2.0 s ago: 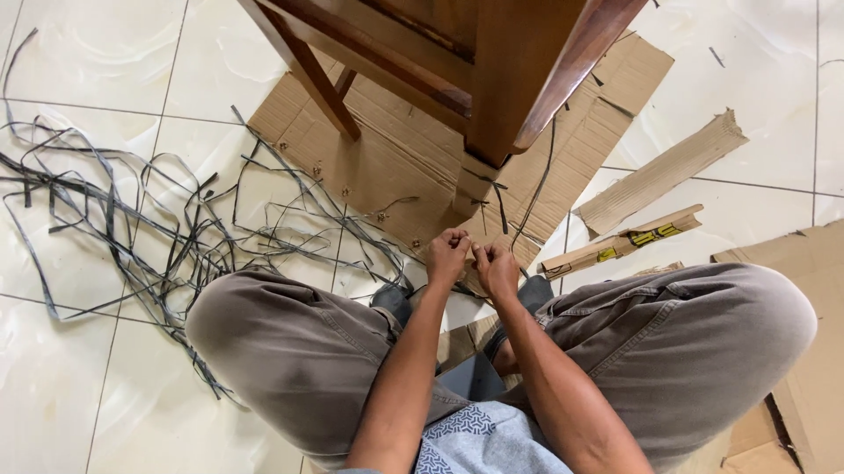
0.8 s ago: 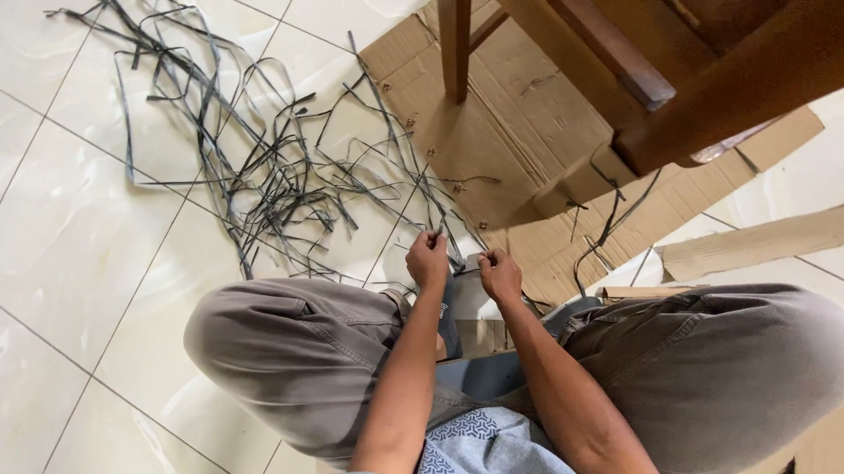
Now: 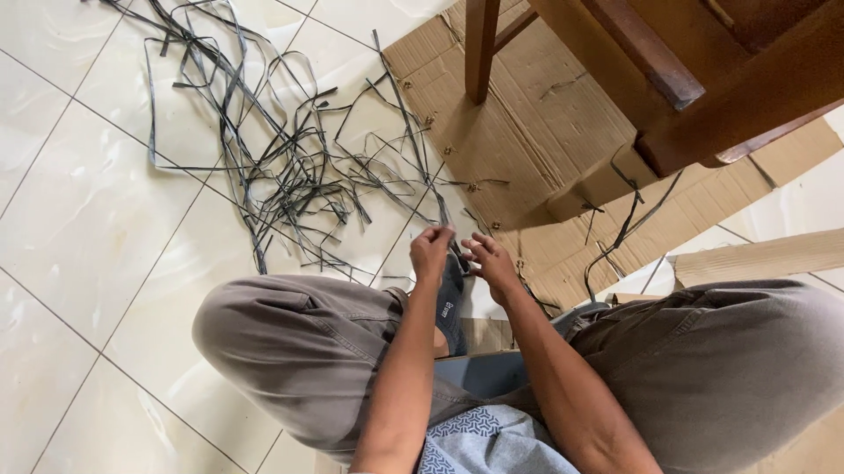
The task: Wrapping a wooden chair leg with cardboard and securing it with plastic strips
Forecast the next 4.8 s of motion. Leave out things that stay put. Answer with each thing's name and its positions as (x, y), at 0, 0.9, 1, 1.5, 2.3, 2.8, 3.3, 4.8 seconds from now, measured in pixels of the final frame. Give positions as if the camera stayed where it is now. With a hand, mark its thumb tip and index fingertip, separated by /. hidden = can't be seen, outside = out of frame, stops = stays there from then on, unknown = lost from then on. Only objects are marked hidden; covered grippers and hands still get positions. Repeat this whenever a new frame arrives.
short plastic tie strip: (455, 248) (405, 221) (394, 227) (503, 223) (527, 207) (561, 211) (556, 216) (549, 223)
small cutting blade: hidden (520, 203) (524, 198) (554, 220) (597, 251) (586, 214) hidden hidden
left hand: (454, 228)/(452, 230) (412, 231)/(407, 226) (404, 229)/(396, 224) (506, 224)/(502, 226) (535, 205)/(534, 203) (567, 216)/(572, 201) (534, 193)/(537, 205) (534, 202)/(535, 207)
right hand: (471, 242)/(474, 236) (517, 213)/(510, 216) (522, 208)/(514, 213) (510, 222)/(508, 231) (604, 261)/(599, 267) (589, 220)/(587, 219) (588, 221)/(583, 218) (576, 236)/(573, 222)

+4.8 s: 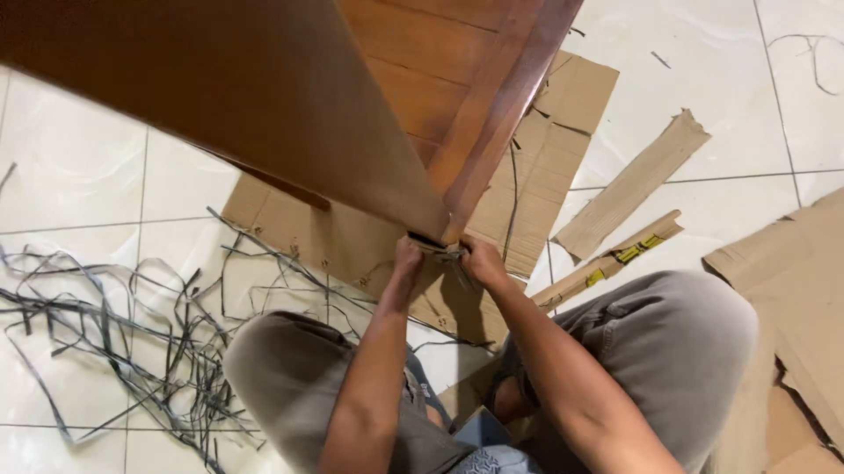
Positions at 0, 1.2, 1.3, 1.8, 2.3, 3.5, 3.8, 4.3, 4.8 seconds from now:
short plastic tie strip: (439, 252) (456, 278) (455, 276) (453, 278) (451, 272) stops
left hand: (418, 241)/(424, 243) (441, 276)/(438, 282) (441, 273)/(440, 282) (455, 273)/(450, 272) (452, 276)/(446, 276) (443, 275)/(444, 273) (443, 266)/(442, 264) (447, 268)/(444, 264) (451, 274)/(450, 264)
right hand: (463, 253)/(456, 241) (461, 291)/(463, 289) (458, 293)/(458, 290) (458, 297)/(454, 292) (447, 275)/(447, 267) (454, 278)/(453, 272) (453, 271)/(455, 269) (458, 267)/(459, 270) (456, 275)/(458, 274)

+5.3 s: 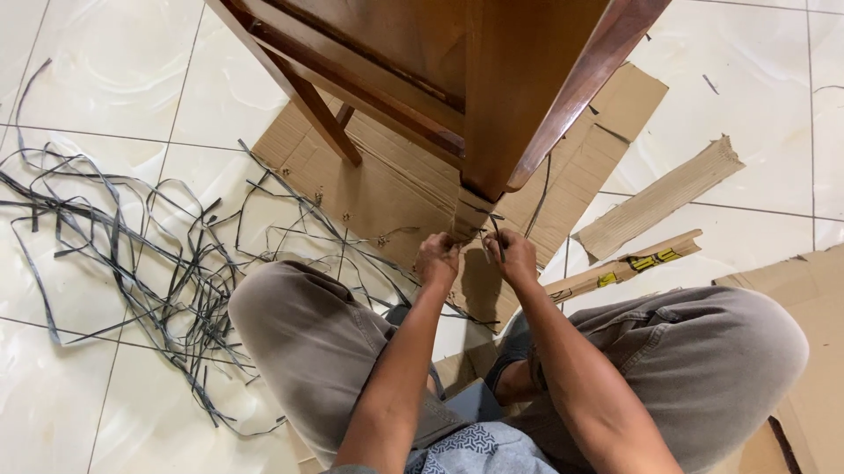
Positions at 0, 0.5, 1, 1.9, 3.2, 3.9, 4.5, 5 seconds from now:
left hand: (457, 245)/(452, 246) (457, 247)/(455, 244) (452, 247)/(451, 239) (474, 256)/(471, 251) (454, 240)/(460, 239) (465, 239)/(465, 243) (465, 240)/(462, 242) (470, 243)/(467, 243)
right hand: (486, 242)/(487, 239) (492, 237)/(498, 232) (496, 243)/(503, 232) (474, 259)/(475, 261) (476, 243)/(476, 240) (478, 241)/(483, 238) (479, 244)/(477, 240) (477, 246)/(476, 243)

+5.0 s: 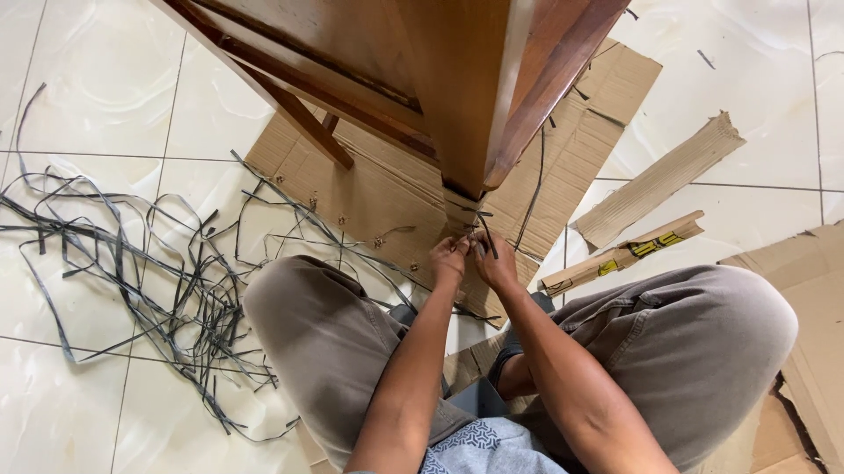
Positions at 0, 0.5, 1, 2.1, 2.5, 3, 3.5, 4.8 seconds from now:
short plastic tie strip: (468, 234) (466, 233) (467, 234) (469, 235) (470, 236) (470, 235) (470, 235) (469, 215)
long black plastic strip: (539, 184) (539, 184) (539, 184) (539, 184) (539, 184) (539, 184) (539, 184) (525, 195)
left hand: (468, 239)/(464, 239) (464, 237)/(459, 239) (451, 232)/(455, 233) (451, 236)/(453, 232) (471, 242)/(466, 235) (471, 241)/(468, 232) (469, 242)/(468, 233) (505, 280)/(505, 274)
right hand: (473, 243)/(472, 241) (477, 243)/(473, 240) (480, 243)/(484, 237) (483, 253)/(483, 250) (479, 255)/(480, 252) (479, 261)/(481, 263) (475, 265)/(477, 263) (509, 248)/(519, 239)

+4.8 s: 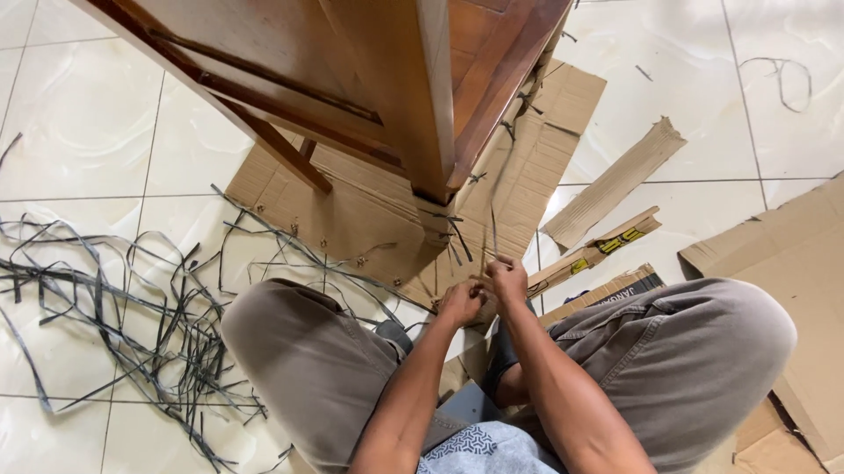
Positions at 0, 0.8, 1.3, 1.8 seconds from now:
long black plastic strip: (494, 211) (653, 212) stops
left hand: (484, 294)/(484, 288) (429, 243)/(441, 245) (184, 78)/(177, 84) (85, 18)/(141, 1)
right hand: (485, 263)/(494, 254) (571, 250)/(602, 257) (454, 184)/(485, 129) (431, 175)/(454, 128)

